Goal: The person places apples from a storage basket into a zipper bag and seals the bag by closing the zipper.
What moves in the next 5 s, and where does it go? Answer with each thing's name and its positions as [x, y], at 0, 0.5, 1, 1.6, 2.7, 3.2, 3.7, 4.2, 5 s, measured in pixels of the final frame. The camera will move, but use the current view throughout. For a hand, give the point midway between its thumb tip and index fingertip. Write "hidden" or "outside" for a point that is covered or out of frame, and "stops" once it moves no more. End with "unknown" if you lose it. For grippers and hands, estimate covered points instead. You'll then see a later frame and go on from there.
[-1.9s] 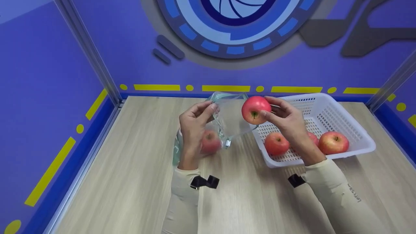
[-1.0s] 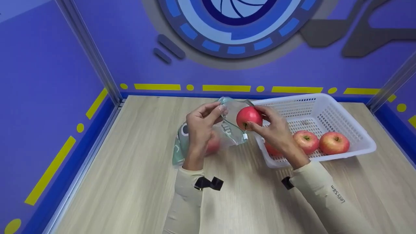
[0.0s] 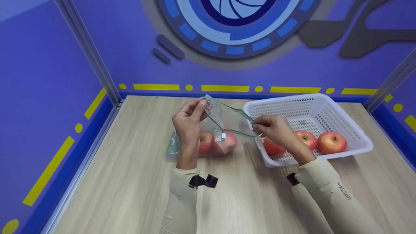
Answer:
clear zipper bag: [216, 130] [219, 122] [217, 114] [218, 113] [225, 115] stops
red apple: [225, 142] [222, 131] [213, 138] stops
left hand: [206, 103] [196, 101] [193, 100] [197, 101] [209, 103] stops
right hand: [255, 129] [251, 113] [248, 90] [251, 90] [266, 111] [271, 124] [275, 131] [276, 139] [275, 142]

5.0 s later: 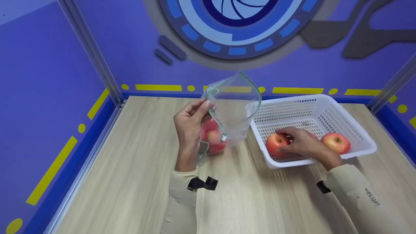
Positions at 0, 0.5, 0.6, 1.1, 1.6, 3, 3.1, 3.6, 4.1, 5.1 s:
clear zipper bag: [226, 116] [225, 115] [225, 115] [225, 115] [225, 116] [224, 120] [224, 120] [224, 125] [222, 126] [221, 121]
red apple: [278, 145] [275, 138] [274, 135] [272, 121] [275, 103] [252, 99] [251, 100] [246, 107] [236, 119] [225, 125]
left hand: [210, 104] [210, 104] [210, 104] [210, 104] [210, 104] [212, 104] [213, 104] [218, 104] [214, 102] [200, 101]
right hand: [277, 143] [277, 136] [277, 135] [277, 120] [283, 103] [255, 100] [254, 101] [251, 107] [238, 120] [252, 110]

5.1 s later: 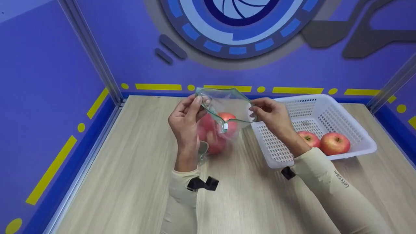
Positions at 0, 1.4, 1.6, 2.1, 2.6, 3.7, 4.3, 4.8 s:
red apple: [226, 124] [236, 124] [238, 125] stops
right hand: [253, 110] [255, 85] [259, 87] [275, 94] [286, 102] [306, 120] [309, 132] [306, 139]

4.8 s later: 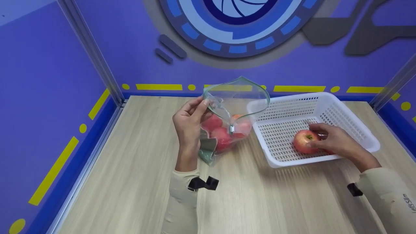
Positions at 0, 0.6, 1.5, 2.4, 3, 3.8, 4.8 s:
clear zipper bag: [229, 118] [230, 118] [230, 119] [230, 118] [230, 118] [227, 120] [226, 128]
red apple: [307, 142] [306, 141] [301, 129] [291, 106] [275, 97] [259, 101] [237, 135]
right hand: [308, 138] [307, 140] [305, 129] [300, 107] [285, 98] [264, 104] [256, 135]

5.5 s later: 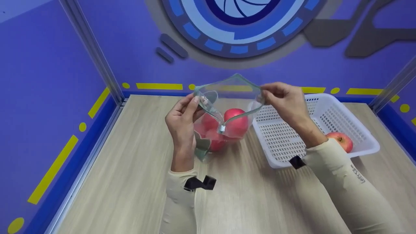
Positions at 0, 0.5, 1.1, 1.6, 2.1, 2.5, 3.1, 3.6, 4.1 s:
red apple: [235, 122] [207, 135] stops
right hand: [263, 93] [256, 78] [266, 91] [284, 105] [299, 113] [316, 114] [330, 124] [336, 132] [333, 140]

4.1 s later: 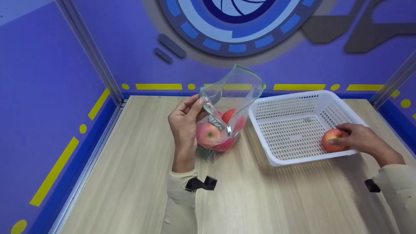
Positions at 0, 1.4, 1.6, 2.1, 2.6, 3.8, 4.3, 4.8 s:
red apple: [335, 140] [314, 118] [308, 113] [297, 103] [282, 89] [243, 92] [233, 97] [228, 129]
right hand: [334, 137] [320, 115] [315, 111] [305, 99] [290, 86] [248, 91] [236, 97] [252, 98]

